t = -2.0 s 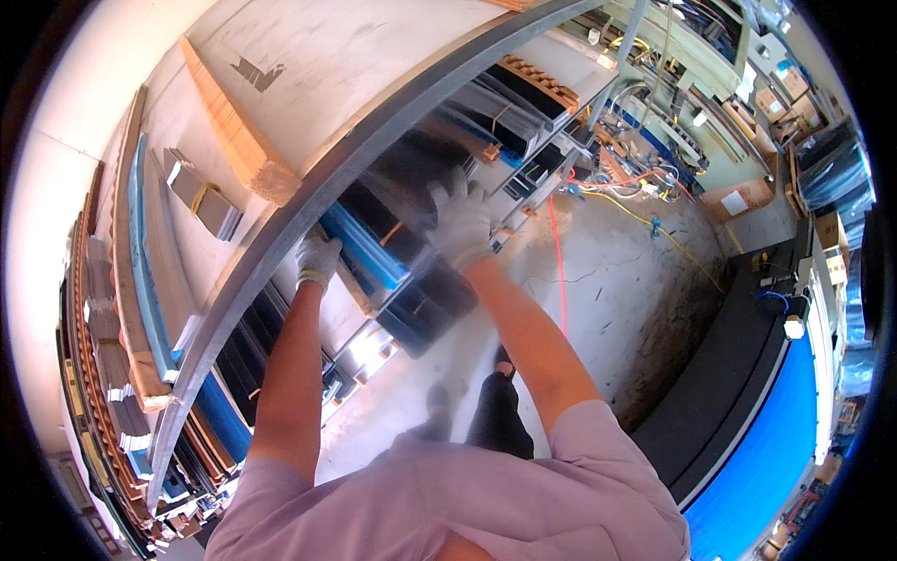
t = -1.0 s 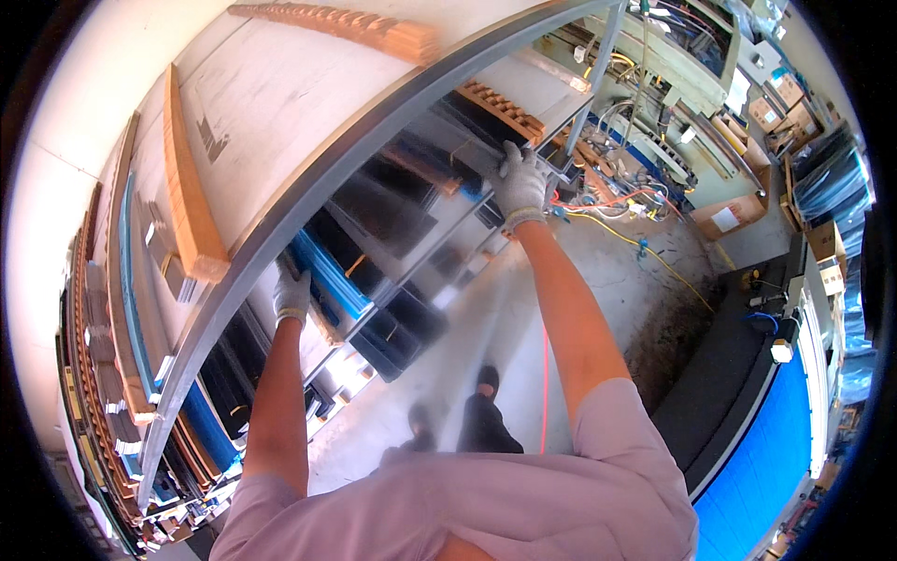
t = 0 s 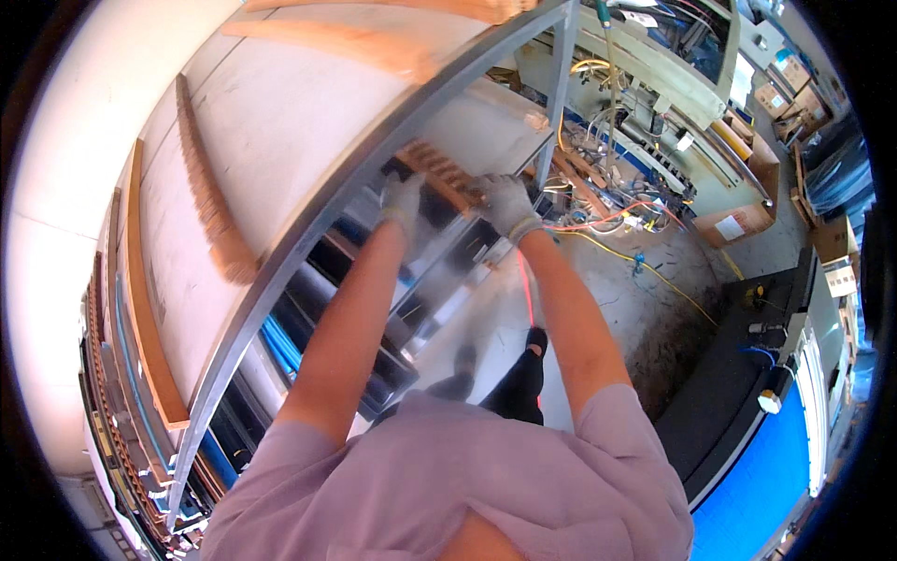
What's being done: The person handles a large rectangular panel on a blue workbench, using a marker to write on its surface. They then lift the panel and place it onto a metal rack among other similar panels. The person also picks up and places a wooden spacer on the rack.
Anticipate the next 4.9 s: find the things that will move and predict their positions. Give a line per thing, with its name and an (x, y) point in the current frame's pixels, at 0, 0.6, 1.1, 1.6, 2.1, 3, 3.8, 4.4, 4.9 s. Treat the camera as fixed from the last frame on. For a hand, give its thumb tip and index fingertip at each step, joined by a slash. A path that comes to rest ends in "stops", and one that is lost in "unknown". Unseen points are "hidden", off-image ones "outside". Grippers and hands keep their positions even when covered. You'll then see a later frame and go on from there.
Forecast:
notched wooden strips: (443, 173) (475, 122) (479, 115) (494, 126) stops
stack of black slats: (425, 196) (459, 143) (465, 139) (478, 144) stops
banded bundle of grey slats: (357, 224) (357, 224) (357, 224) (357, 224) (399, 223) (453, 172) stops
dark brown wooden strip: (343, 245) (343, 245) (343, 245) (343, 245) (379, 278) (442, 214) (425, 199) stops
narrow black panel stack: (329, 262) (329, 262) (329, 262) (329, 262) (329, 262) (329, 262) (349, 268) (373, 268) (424, 269)
left hand: (421, 173)/(391, 171) (447, 148)/(422, 135) (447, 135)/(427, 128) (393, 271)/(378, 262) (377, 262)/(339, 256) (428, 185)/(406, 173) (334, 316)/(320, 308) (342, 295)/(343, 292) (406, 282)/(405, 280)
right hand: (470, 211)/(470, 184) (518, 163)/(516, 145) (526, 156)/(520, 139) (449, 248)/(448, 218) (417, 257)/(421, 211) (473, 205)/(478, 166) (357, 253)/(356, 234) (355, 254)/(361, 238) (472, 298)/(477, 286)

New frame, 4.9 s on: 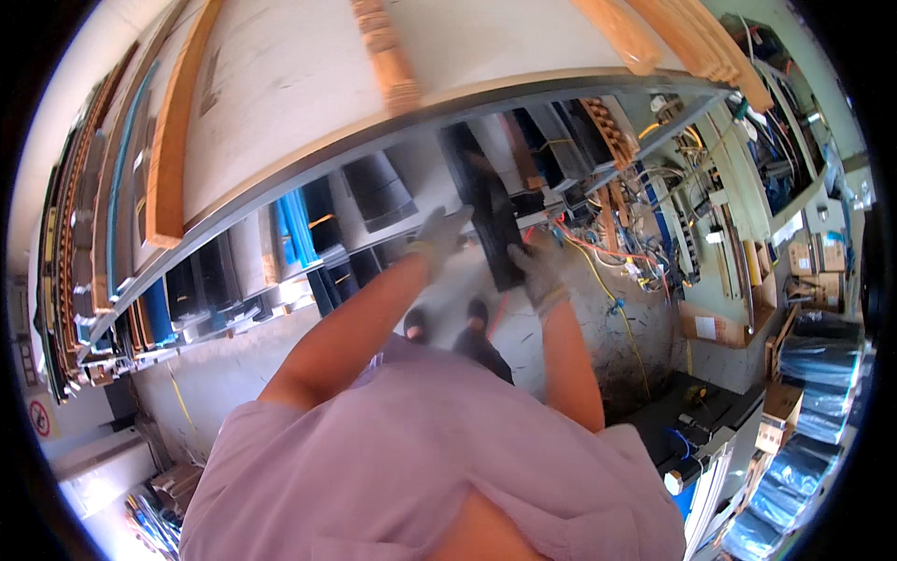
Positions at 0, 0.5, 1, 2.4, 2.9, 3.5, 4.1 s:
dark brown wooden strip: (521, 150) (521, 150) (521, 150) (494, 162) (502, 158) stops
narrow black panel stack: (484, 203) (485, 159) (470, 157) (473, 164) (481, 164) stops
wide dark grey panel stack: (378, 191) (378, 191) (378, 191) (378, 191) (389, 187) (421, 183) (408, 186)
left hand: (464, 205)/(457, 203) (481, 156)/(464, 146) (462, 156)/(441, 147) (486, 194)/(466, 164) (362, 173)/(357, 159) (415, 173)/(403, 163) (295, 232)/(286, 213)
right hand: (505, 253)/(509, 245) (490, 179)/(498, 182) (521, 182)/(537, 169) (504, 198)/(511, 170) (405, 176)/(412, 164) (444, 180)/(455, 171) (342, 229)/(354, 199)

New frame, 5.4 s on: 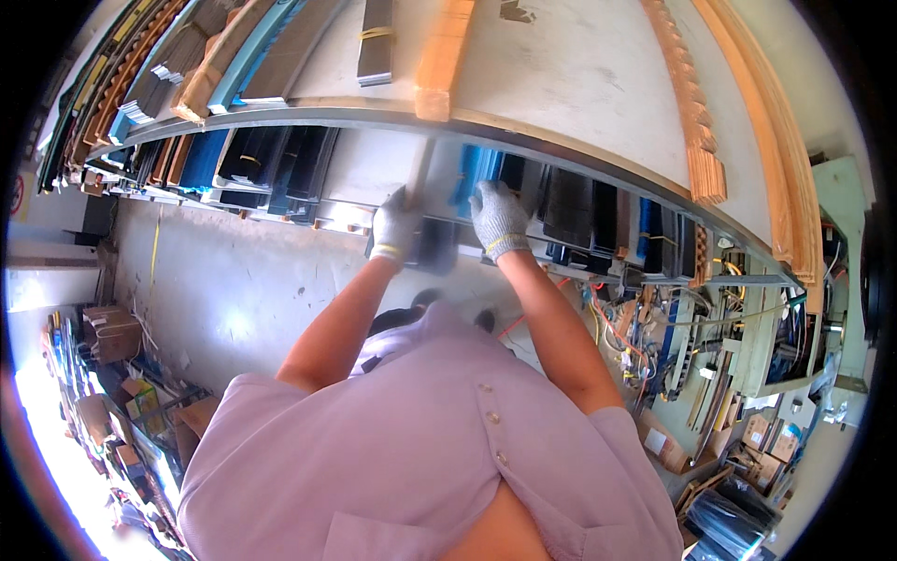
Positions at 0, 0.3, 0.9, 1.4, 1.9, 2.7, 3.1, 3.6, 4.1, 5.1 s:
black slats with yellow band: (512, 177) (501, 193) (501, 193) (501, 193) (512, 188) (534, 195) (535, 195) (530, 192) (529, 191) (523, 171)
stack of light blue slats: (476, 175) (480, 168) (479, 170) (484, 173) (479, 166) (485, 161) (495, 168) (489, 188) (480, 160) (486, 166)
small bundle of blue strips: hidden hidden hidden (515, 179) (453, 160) (472, 155) (477, 155) hidden hidden hidden
pale wooden spacer: (418, 175) (437, 166) (446, 166) (444, 171) (444, 171) (444, 171) (444, 171) (444, 171) (444, 171) (447, 145)
left hand: (421, 202)/(413, 192) (440, 182)/(424, 159) (452, 193)/(435, 163) (477, 203)/(484, 188) (483, 183)/(479, 179) (510, 185)/(499, 161) (515, 172)/(507, 149) (509, 148)/(505, 133) (508, 183)/(510, 151) (388, 279)/(373, 258)
right hand: (473, 200)/(479, 190) (460, 192)/(460, 191) (459, 206)/(461, 198) (512, 183)/(513, 175) (469, 225)/(484, 205) (518, 229)/(523, 217) (516, 233)/(522, 213) (510, 232)/(516, 208) (511, 236)/(518, 216) (419, 172)/(449, 139)

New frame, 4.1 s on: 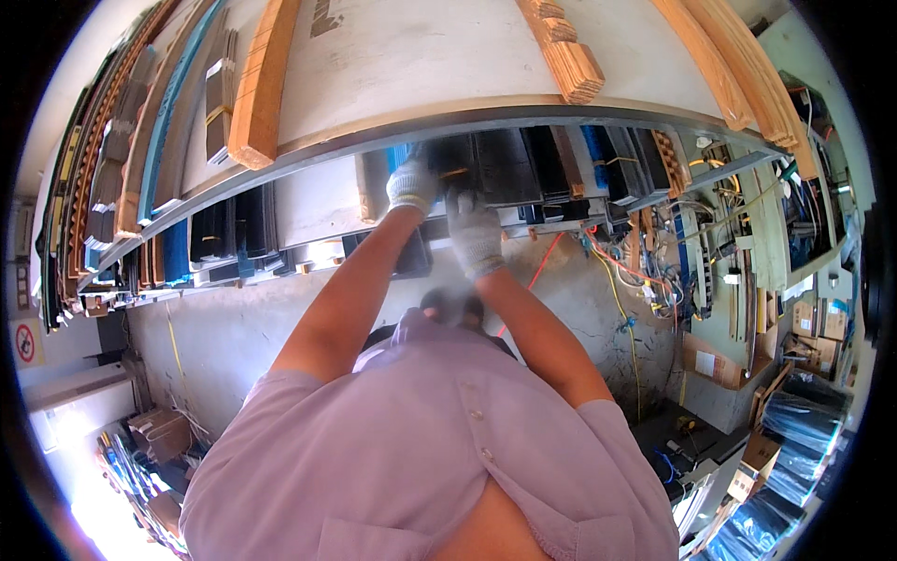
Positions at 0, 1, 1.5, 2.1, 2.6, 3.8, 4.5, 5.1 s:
black slats with yellow band: (454, 168) (437, 152) (437, 152) (437, 152) hidden hidden hidden hidden
pale wooden spacer: (367, 188) (364, 157) (366, 150) (350, 185) stops
large dark blue panel: (177, 251) (177, 251) (177, 251) (177, 251) (181, 246) (146, 282) (244, 290) (241, 239)
left hand: (437, 167)/(427, 137) (357, 301)/(340, 286) (282, 390)/(277, 393) (212, 335)/(217, 337) (177, 268)/(168, 263) (137, 304)/(151, 292) (272, 290)/(273, 261) (213, 260)/(194, 244)
right hand: (459, 217)/(458, 196) (353, 192)/(368, 151) (394, 182)/(405, 164) (341, 245)/(353, 250) (232, 265)/(243, 268) (169, 302)/(181, 292) (300, 362)/(319, 340) (363, 334)/(373, 345)

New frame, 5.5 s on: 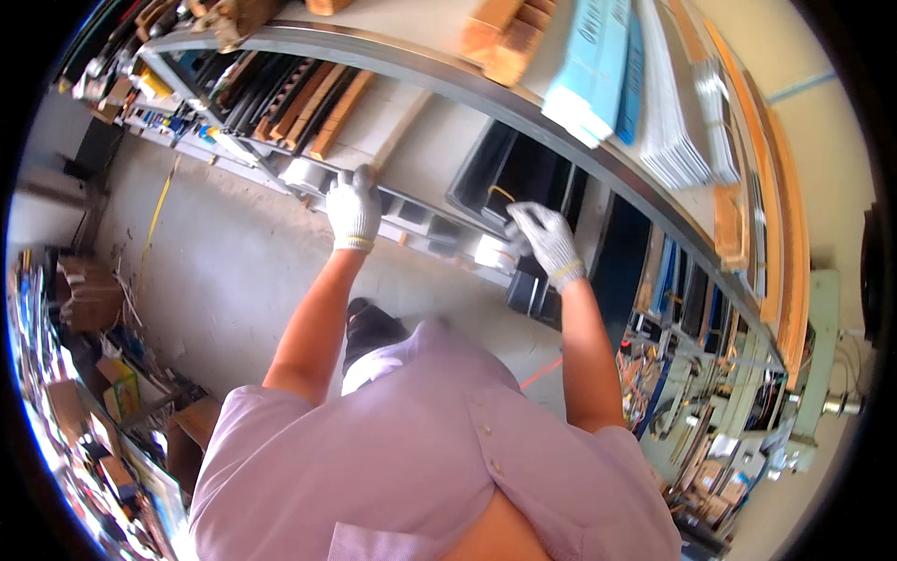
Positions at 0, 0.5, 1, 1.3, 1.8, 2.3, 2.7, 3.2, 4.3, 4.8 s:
pale wooden spacer: (397, 135) (357, 132) (351, 121) stops
wide black panel stack with band: (516, 175) (516, 175) (516, 175) (507, 184) (494, 194) (473, 200) (409, 163) (395, 147) (390, 132) (390, 132)
long black slat bundle: (551, 219) (551, 219) (551, 219) (551, 219) (551, 219) (551, 219) (551, 219) (551, 219) (456, 182) (439, 151)
black slat bundle with pale edges: (575, 201) (575, 201) (575, 201) (575, 201) (575, 201) (575, 201) (575, 201) (575, 201) (480, 198) (467, 163)
left hand: (369, 187)/(367, 169) (340, 194)/(327, 178) (383, 189)/(373, 191) (474, 188)/(451, 181) (447, 206)/(427, 202) (426, 239)/(419, 229) (374, 203)/(364, 204) (350, 172)/(355, 186) (435, 231)/(432, 232) (327, 185)/(326, 187)
right hand: (518, 210)/(510, 212) (363, 144)/(390, 109) (468, 180)/(469, 176) (586, 191)/(596, 187) (528, 174)/(548, 168) (518, 166)/(536, 155) (464, 119)/(477, 104) (470, 121)/(487, 108) (472, 165)/(509, 147) (461, 128)/(502, 116)

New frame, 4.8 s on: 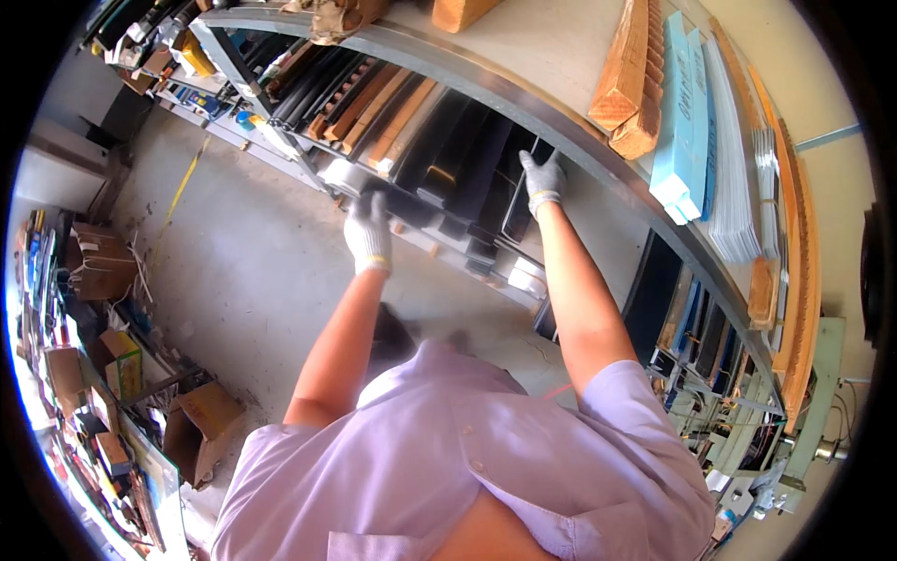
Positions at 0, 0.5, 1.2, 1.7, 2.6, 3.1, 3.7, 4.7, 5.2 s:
large dark blue panel: (650, 297) (650, 297) (650, 297) (650, 297) (650, 297) (624, 304) (577, 257) (560, 226) (554, 223)
pale wooden spacer: (411, 129) (408, 129) (483, 198) (546, 226) (546, 215) (570, 229) stops
left hand: (379, 194)/(376, 195) (385, 152)/(380, 169) (446, 284)/(441, 251) (522, 304)/(511, 292) (506, 242)/(486, 226) (563, 343)/(570, 320) (528, 283)/(520, 292) (494, 236)/(491, 247) (491, 288)/(480, 297)
right hand: (517, 153)/(556, 145) (538, 218)/(549, 206) (454, 188)/(468, 190) (530, 224)/(559, 211) (591, 366)/(596, 355) (608, 355)/(625, 338) (577, 305)/(593, 287) (567, 280)/(584, 264) (582, 317)/(594, 308)

